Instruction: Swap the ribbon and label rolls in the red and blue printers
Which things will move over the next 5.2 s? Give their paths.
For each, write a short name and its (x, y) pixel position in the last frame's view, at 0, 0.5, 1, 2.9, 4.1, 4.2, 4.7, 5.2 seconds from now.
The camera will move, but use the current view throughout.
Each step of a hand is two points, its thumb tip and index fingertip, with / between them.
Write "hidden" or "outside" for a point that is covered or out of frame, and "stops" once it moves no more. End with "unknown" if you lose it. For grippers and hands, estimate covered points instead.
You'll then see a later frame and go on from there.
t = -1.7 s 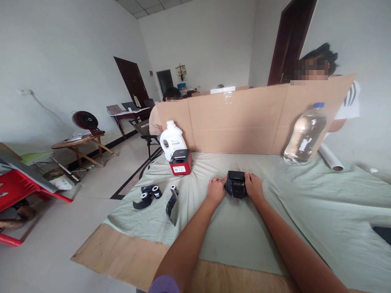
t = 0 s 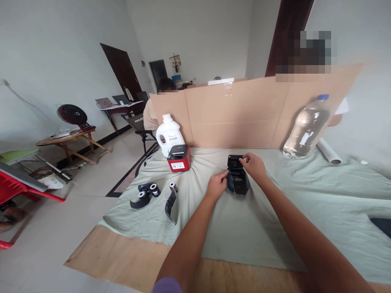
black ribbon roll with white core: (173, 188) (173, 188) (173, 188) (231, 162) (237, 173) (237, 172) hidden hidden
right hand: (240, 159)/(242, 158) (242, 170)/(239, 168) (180, 173)/(181, 173) (233, 165)/(231, 161) (239, 162)/(238, 158) (239, 162)/(237, 157) (235, 172)/(235, 163) (235, 172)/(238, 169)

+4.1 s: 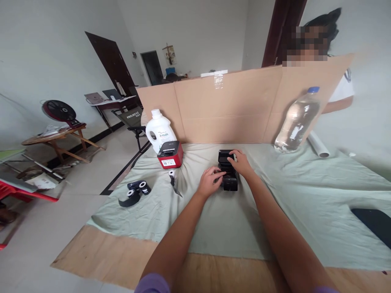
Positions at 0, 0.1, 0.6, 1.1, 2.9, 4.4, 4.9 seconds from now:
dark blue portable printer: (229, 175) (229, 174) (229, 175) (227, 176) (290, 162) stops
red printer with black lid: (170, 155) (170, 155) (170, 155) (170, 155) (170, 155) (222, 175) (225, 177)
black ribbon roll with white core: (172, 176) (172, 176) (172, 176) (172, 176) (157, 178) (156, 184) (156, 184)
left hand: (221, 176)/(226, 173) (221, 176)/(226, 173) (221, 176)/(226, 173) (223, 185)/(220, 164) (160, 179)/(160, 172) (207, 180)/(208, 171) (211, 183)/(209, 172)
right hand: (230, 157)/(229, 153) (230, 157)/(228, 152) (226, 167)/(227, 158) (226, 168)/(230, 165) unknown

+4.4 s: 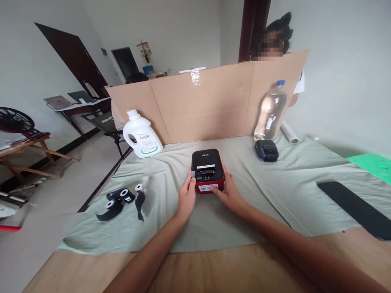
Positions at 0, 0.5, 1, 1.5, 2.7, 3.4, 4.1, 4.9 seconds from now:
red printer with black lid: (208, 171) (212, 172) (212, 173) (212, 173) (212, 174) (212, 177) (212, 179) (210, 180)
left hand: (193, 178)/(193, 169) (197, 181)/(195, 170) (197, 181)/(197, 171) (197, 181)/(199, 174) (194, 177)/(200, 177) (192, 179)/(199, 174) stops
right hand: (213, 186)/(223, 162) (215, 188)/(226, 164) (215, 187)/(223, 167) (215, 187)/(223, 167) (216, 187)/(223, 166) (216, 186)/(223, 165) (211, 166)/(206, 170) (217, 164)/(214, 163)

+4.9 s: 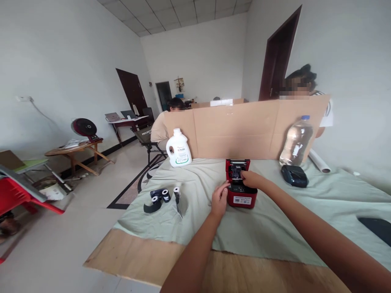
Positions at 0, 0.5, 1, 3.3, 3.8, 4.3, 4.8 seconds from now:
thin black ribbon roll: (237, 175) (237, 176) (239, 178) (188, 186) stops
left hand: (225, 189)/(230, 184) (226, 188)/(230, 184) (225, 188)/(231, 184) (227, 189)/(230, 185) (228, 191)/(230, 183) (178, 184)/(175, 181) (183, 191)/(178, 190)
right hand: (245, 181)/(242, 180) (240, 178)/(241, 178) (242, 179)/(240, 175) (295, 177)/(312, 175) (273, 179)/(276, 174) (271, 181)/(273, 179) (272, 182)/(273, 179)

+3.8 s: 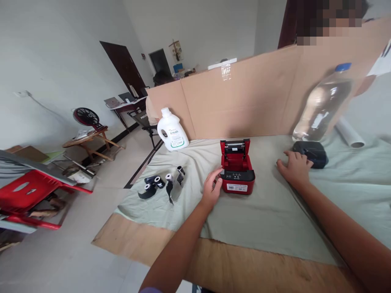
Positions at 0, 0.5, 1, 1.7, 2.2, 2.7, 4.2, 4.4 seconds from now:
black ribbon roll with white core: (169, 179) (169, 179) (171, 178) (204, 166) (235, 167) (240, 172) hidden hidden
left hand: (220, 178)/(223, 170) (168, 172)/(166, 168) (175, 177)/(171, 176) (209, 161)/(199, 162) (245, 166)/(234, 159) (242, 159)/(236, 167) (228, 181)/(224, 167) (228, 181)/(222, 167)
right hand: (279, 160)/(285, 155) (277, 163)/(281, 159) (278, 164)/(280, 160) (278, 164)/(280, 160) (278, 164)/(279, 161) (278, 164)/(279, 161) (248, 167)/(248, 155) (251, 168)/(250, 158)

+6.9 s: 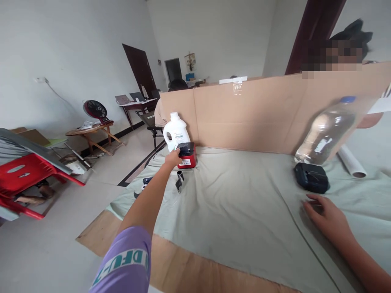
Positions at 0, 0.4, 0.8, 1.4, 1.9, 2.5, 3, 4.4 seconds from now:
dark blue portable printer: (312, 177) (312, 177) (312, 177) (312, 177) (306, 177) (239, 185) stops
left hand: (184, 160)/(182, 149) (184, 160)/(180, 151) (197, 156)/(177, 147) (232, 192)/(227, 178) (251, 223)/(249, 203) (259, 236)/(255, 214) unknown
right hand: (304, 202)/(307, 198) (303, 204)/(305, 198) (306, 203)/(306, 197) (309, 200)/(314, 191) (294, 169)/(318, 168) (231, 185)/(246, 176) (256, 180)/(256, 177) (252, 183)/(250, 185)

